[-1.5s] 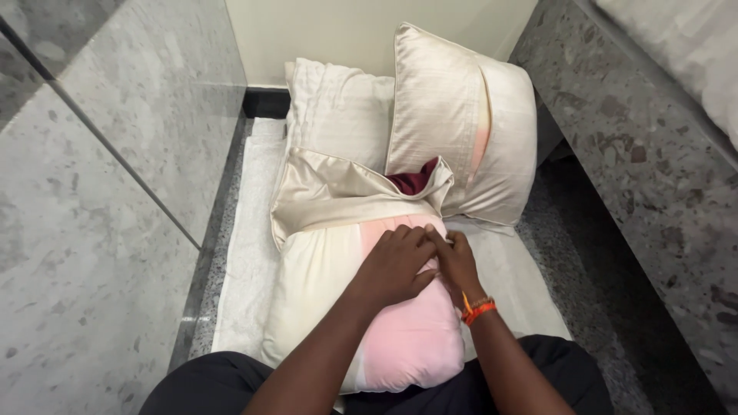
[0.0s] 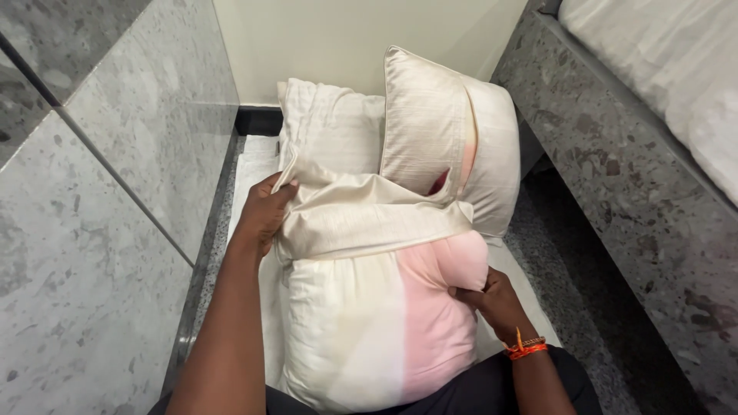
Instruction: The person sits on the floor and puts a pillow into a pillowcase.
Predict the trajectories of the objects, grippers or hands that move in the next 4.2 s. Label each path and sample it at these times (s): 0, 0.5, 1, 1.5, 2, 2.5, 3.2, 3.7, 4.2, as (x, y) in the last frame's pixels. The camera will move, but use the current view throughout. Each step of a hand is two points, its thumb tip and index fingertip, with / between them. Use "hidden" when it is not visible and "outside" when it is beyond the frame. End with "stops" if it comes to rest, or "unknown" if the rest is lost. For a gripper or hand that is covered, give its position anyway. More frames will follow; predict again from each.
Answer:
pink and cream pillow: (381, 323) (378, 310) (384, 302) (384, 302) (384, 302) (385, 306) (387, 314) (386, 312) (386, 308)
cream satin pillowcase with maroon panel: (371, 214) (361, 195) (368, 196) (381, 173) (389, 176) (389, 183) (386, 189) (383, 184) (383, 181)
left hand: (300, 186)/(305, 179) (277, 176)/(283, 169) (290, 181)/(289, 181) (287, 173)/(288, 169) (317, 208)/(314, 227) (326, 219)/(321, 233) (306, 204)/(309, 222) (300, 206)/(308, 225) (307, 204)/(306, 227)
right hand: (451, 292)/(452, 277) (448, 277)/(450, 265) (452, 198)/(466, 174) (480, 134)/(488, 117) (341, 249)/(358, 247) (338, 260)/(357, 265) (346, 279)/(359, 292) (347, 273)/(361, 286) (415, 239)/(465, 216)

